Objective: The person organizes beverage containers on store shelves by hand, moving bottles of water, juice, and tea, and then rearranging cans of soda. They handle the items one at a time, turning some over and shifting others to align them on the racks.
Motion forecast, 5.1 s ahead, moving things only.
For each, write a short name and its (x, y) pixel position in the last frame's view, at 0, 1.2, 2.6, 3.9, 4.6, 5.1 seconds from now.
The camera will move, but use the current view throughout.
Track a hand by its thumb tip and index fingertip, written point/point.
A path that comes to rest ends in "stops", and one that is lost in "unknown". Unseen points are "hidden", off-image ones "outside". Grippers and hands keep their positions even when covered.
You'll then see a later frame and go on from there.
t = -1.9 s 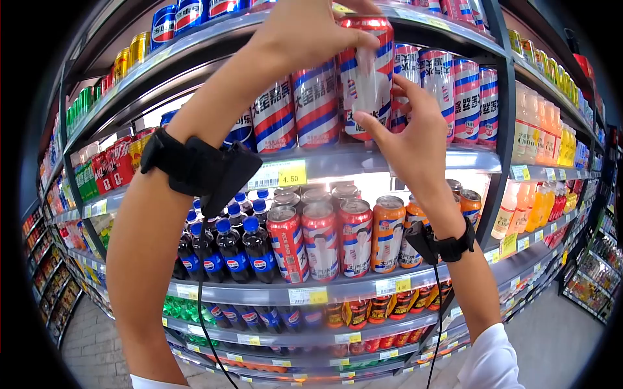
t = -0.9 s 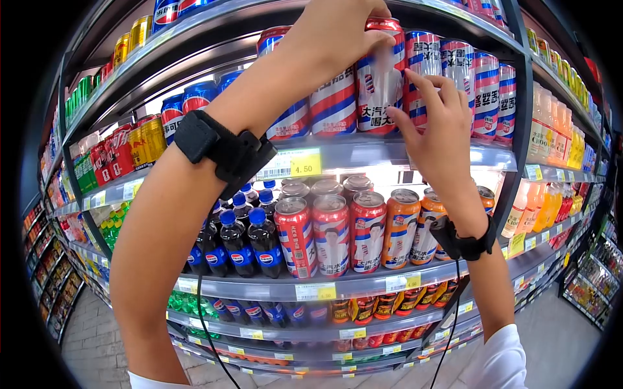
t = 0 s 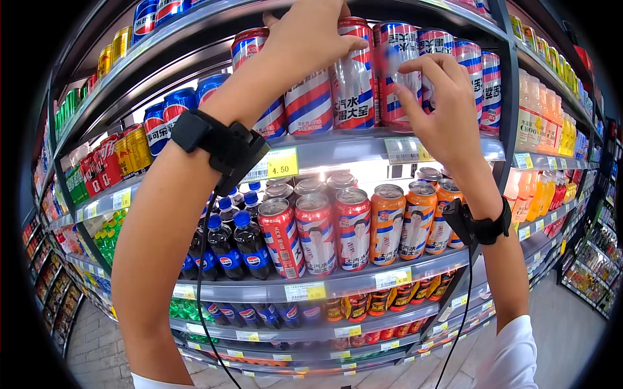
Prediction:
red soda can with blue and white stripes: (353, 75) (358, 75) (382, 92) stops
pink soda can with blue and white stripes: (397, 74) (397, 74) (406, 72) (470, 85) (440, 55) (421, 73)
left hand: (367, 41)/(341, 19) (353, 50)/(339, 24) (385, 107)/(386, 60) (437, 76)/(509, 60) (474, 22)/outside (458, 57)/(432, 9)
right hand: (400, 87)/(404, 68) (437, 103)/(445, 92) (393, 44)/(402, 16) (444, 145)/(458, 72) (411, 119)/(454, 61) (420, 115)/(442, 72)

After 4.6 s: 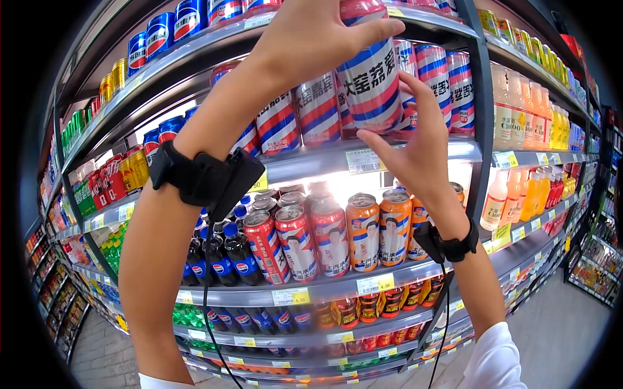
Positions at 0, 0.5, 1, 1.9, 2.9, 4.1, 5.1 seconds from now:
pink soda can with blue and white stripes: (370, 68) (363, 87) (363, 94) (360, 96) (361, 94) (366, 114) (366, 114)
pink soda can with blue and white stripes: (406, 78) (406, 78) (406, 78) (391, 94) (416, 87) (436, 63) (437, 87)
left hand: (400, 27)/outside (399, 64)/(369, 22) (393, 60)/(366, 30) (366, 57)/(345, 45) (368, 60)/(353, 30) (448, 36)/(402, 2) (441, 74)/(428, 35)
right hand: (365, 131)/(397, 69) (379, 125)/(392, 81) (401, 121)/(400, 86) (398, 77)/(399, 50) (403, 69)/(426, 27) (427, 118)/(444, 83) (424, 124)/(436, 90)

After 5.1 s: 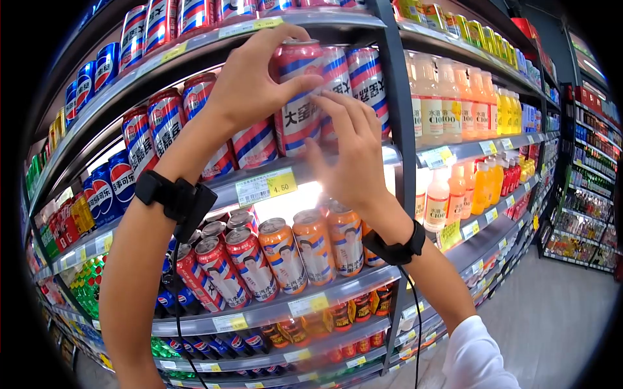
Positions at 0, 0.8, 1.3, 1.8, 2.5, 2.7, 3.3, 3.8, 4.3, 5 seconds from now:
pink soda can with blue and white stripes: (297, 99) (295, 105) (296, 107) (297, 124) stops
pink soda can with blue and white stripes: (335, 86) (335, 96) (353, 92) (411, 144) (333, 79) (335, 84) (344, 95) (336, 98) (333, 99) (331, 102)
left hand: (319, 80)/(305, 38) (298, 76)/(281, 44) (302, 77)/(283, 44) (313, 60)/(293, 31) (345, 41)/(328, 15) (349, 52)/(330, 26) (356, 71)/(340, 40) (341, 66)/(320, 44) (338, 68)/(318, 48) (333, 64)/(314, 59)
right hand: (312, 139)/(317, 99) (318, 59)/(327, 34) (323, 82)/(343, 43) (376, 199)/(409, 226) (368, 136)/(367, 117) (367, 128)/(365, 102) (366, 121)/(366, 88) (339, 86)/(356, 51) (322, 102)/(336, 44) (363, 71)/(363, 53)

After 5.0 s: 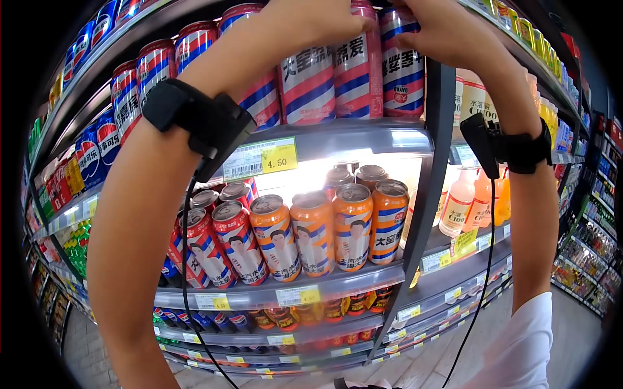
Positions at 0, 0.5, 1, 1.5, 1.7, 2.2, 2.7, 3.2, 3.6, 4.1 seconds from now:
pink soda can with blue and white stripes: (357, 62) (351, 66) (351, 73) (355, 64) (349, 59) stops
pink soda can with blue and white stripes: (402, 62) (403, 62) (405, 57) (467, 107) (479, 116) (381, 57) (411, 40) (431, 53) (420, 39) (409, 57)
left hand: (365, 18)/(342, 11) (360, 29)/(338, 15) (351, 30)/(342, 20) (371, 16)/outside (446, 7)/(400, 0) outside/(395, 2) outside (490, 5)/outside outside (356, 23)/(334, 1)
right hand: (403, 34)/(404, 14) (394, 20)/(394, 9) (388, 33)/outside (451, 150)/(513, 123) (453, 183)/(468, 239) (441, 123)/(467, 30) (407, 22)/outside (426, 20)/outside (407, 41)/outside (402, 47)/outside

